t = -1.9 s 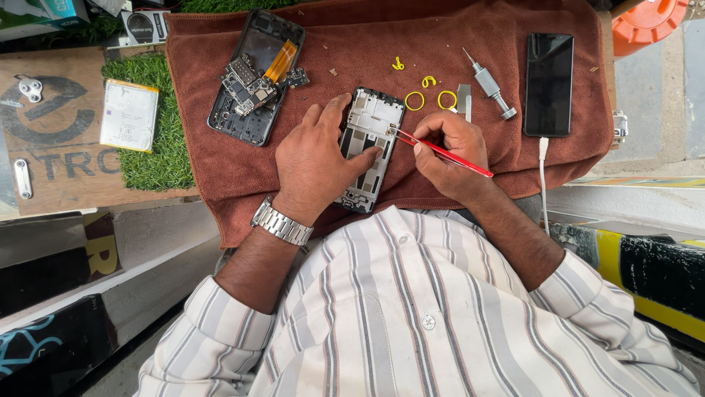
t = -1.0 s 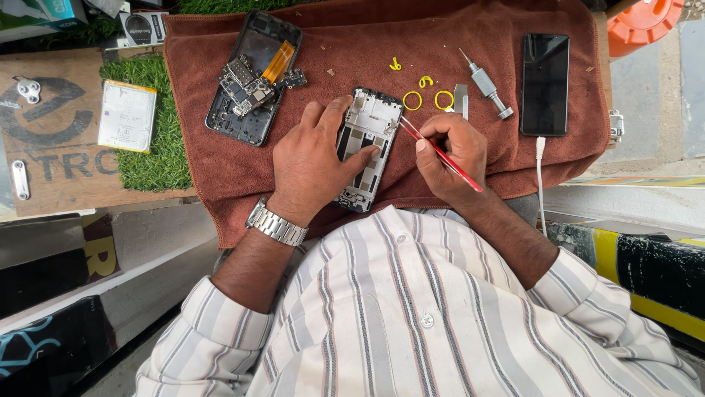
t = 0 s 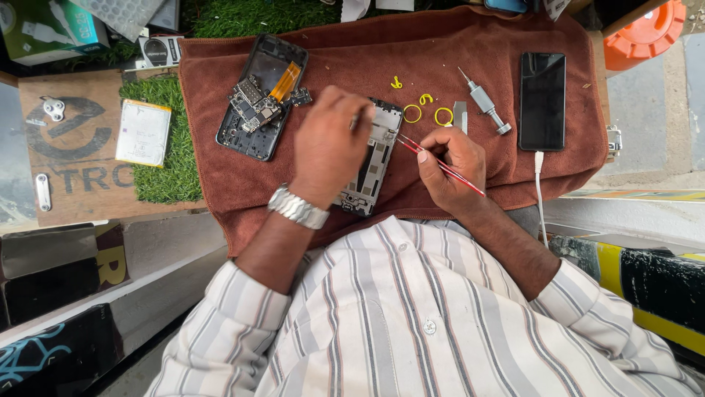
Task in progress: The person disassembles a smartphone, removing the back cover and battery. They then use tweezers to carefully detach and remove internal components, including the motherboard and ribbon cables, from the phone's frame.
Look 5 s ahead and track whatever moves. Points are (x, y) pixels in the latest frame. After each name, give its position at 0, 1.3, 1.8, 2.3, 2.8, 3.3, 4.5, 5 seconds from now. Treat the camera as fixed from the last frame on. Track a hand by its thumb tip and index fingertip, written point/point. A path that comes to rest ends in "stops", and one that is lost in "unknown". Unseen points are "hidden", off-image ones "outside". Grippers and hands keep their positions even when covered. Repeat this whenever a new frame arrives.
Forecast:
silver phone midframe: (370, 158) (370, 158) (357, 162) (343, 142) (365, 150) (359, 154) (363, 150) (365, 145)
red tweezers: (441, 164) (435, 160) (440, 157) (444, 153) (450, 154) (392, 159) (370, 177) (375, 183)
left hand: (368, 111)/(363, 109) (281, 118)/(286, 104) (320, 167)/(336, 151) (351, 179)/(327, 169) (358, 189)/(332, 135) (328, 171)/(315, 151) (330, 180)/(316, 154) (345, 209)/(317, 148)
right hand: (422, 150)/(426, 147) (416, 145)/(415, 140) (422, 143)/(422, 138) (430, 143)/(427, 129) (429, 146)/(433, 126) (373, 162)/(376, 153) (353, 174)/(351, 166) (362, 183)/(350, 171)

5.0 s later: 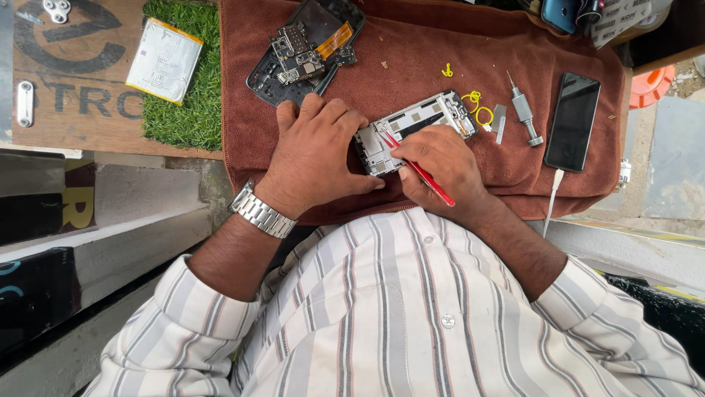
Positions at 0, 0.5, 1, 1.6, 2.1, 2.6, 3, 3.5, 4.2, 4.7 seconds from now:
red tweezers: (419, 170) (419, 167) (415, 169) (412, 170) (405, 166) (403, 167) (413, 172) (414, 175) (404, 165) (403, 163)
left hand: (376, 192)/(362, 124) (380, 193)/(360, 128) (384, 181)/(358, 130) (385, 178)/(352, 134) (386, 177)/(354, 135) (386, 176)/(356, 134) (386, 177)/(359, 131) (381, 182)/(361, 127) (387, 174)/(361, 128) (388, 178)/(361, 125)
right hand: (403, 168)/(398, 153) (407, 164)/(405, 156) (401, 165)/(401, 158) (397, 165)/(401, 163) (393, 172)/(400, 168) (394, 170)/(399, 166) (399, 166)/(404, 158) (397, 168)/(403, 162) (396, 164)/(400, 160) (392, 159)/(396, 155)

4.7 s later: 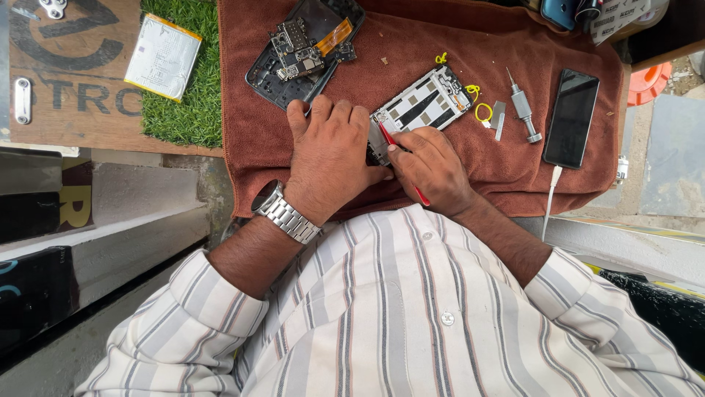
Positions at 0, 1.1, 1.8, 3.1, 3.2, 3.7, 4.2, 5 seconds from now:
silver phone midframe: (413, 117) (415, 119) (416, 119) (421, 126) (421, 135) (407, 143) (402, 149) (401, 145)
red tweezers: (401, 161) (425, 158) (428, 153) (514, 146) (535, 151) (483, 150) (477, 151) (470, 158)
left hand: (386, 176)/(359, 123) (377, 126)/(358, 126) (370, 109)/(363, 107) (381, 124)/(388, 116) (379, 128)/(385, 120) (402, 143)/(370, 123) stops
right hand: (390, 157)/(394, 153) (408, 150)/(416, 142) (412, 147)/(419, 137) (520, 143)/(506, 143) (528, 149)/(516, 145) (450, 149)/(449, 135) (444, 155)/(441, 139) (435, 156)/(439, 146)

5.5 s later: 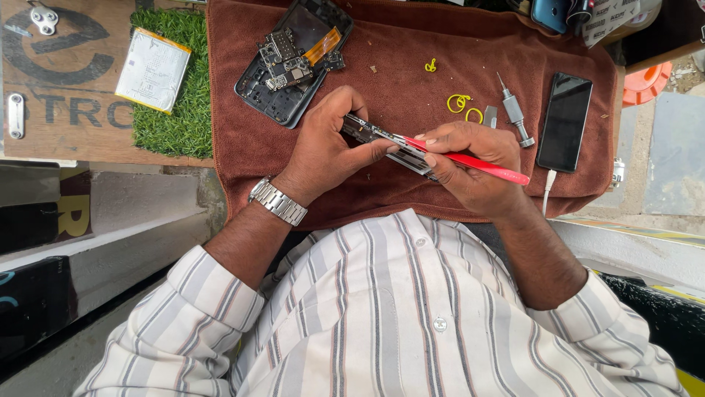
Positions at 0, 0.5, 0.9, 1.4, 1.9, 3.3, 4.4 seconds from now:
red tweezers: (463, 159) (456, 160) (451, 163) (453, 157) (449, 159) (446, 154) (443, 148)
left hand: (394, 149)/(359, 126) (395, 151)/(359, 125) (395, 150)/(360, 125) (394, 149)/(358, 124) (394, 149)/(357, 122) (394, 147)/(356, 119) (396, 147)/(367, 113)

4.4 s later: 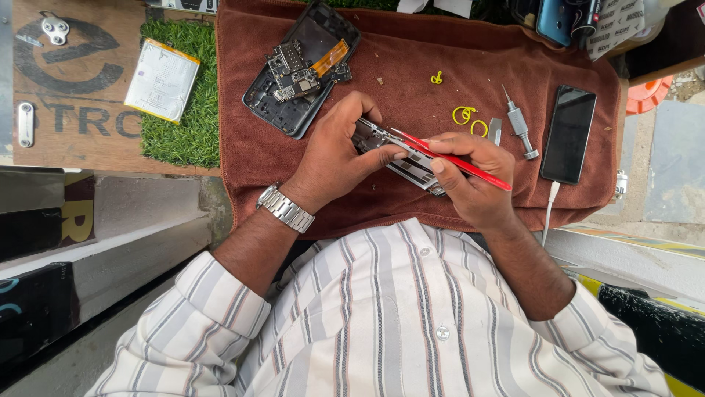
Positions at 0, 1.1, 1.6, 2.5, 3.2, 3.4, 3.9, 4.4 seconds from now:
red tweezers: (452, 159) (481, 152) (459, 164) (471, 171) (469, 169) (469, 170) (467, 169) (473, 138)
left hand: (404, 156)/(376, 123) (389, 143)/(397, 132) (387, 149)/(395, 141) (298, 75)/(295, 63) (303, 80)/(301, 71) (307, 81)/(301, 64) (354, 132)/(376, 84) (394, 157)/(394, 140)
right hand: (434, 161)/(432, 148) (504, 150)/(470, 134) (452, 167)/(440, 155) (451, 157)/(442, 151) (450, 158)/(438, 156) (449, 158)/(439, 155) (443, 165)/(439, 155) (504, 166)/(470, 134)

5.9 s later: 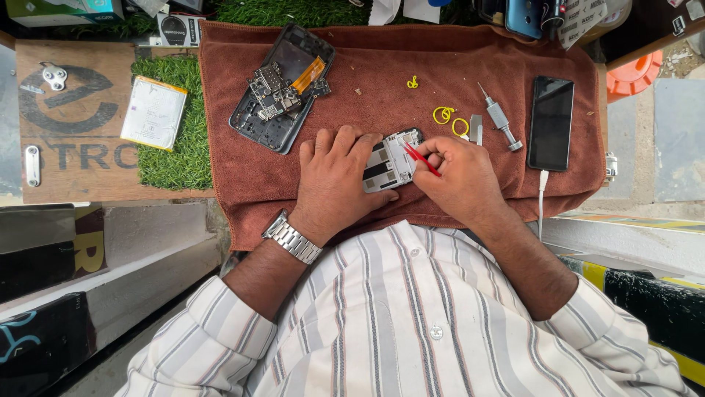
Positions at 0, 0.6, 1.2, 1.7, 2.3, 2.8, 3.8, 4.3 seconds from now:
red tweezers: (422, 159) (418, 157) (412, 159) (411, 158) (407, 156) (410, 154) (405, 150) (404, 147)
right hand: (418, 166)/(420, 154) (413, 165)/(420, 159) (409, 165)/(414, 159) (403, 158)/(411, 154) (401, 156)/(410, 152) (402, 153)/(409, 149) (397, 149)/(408, 148) (397, 146)/(407, 143)

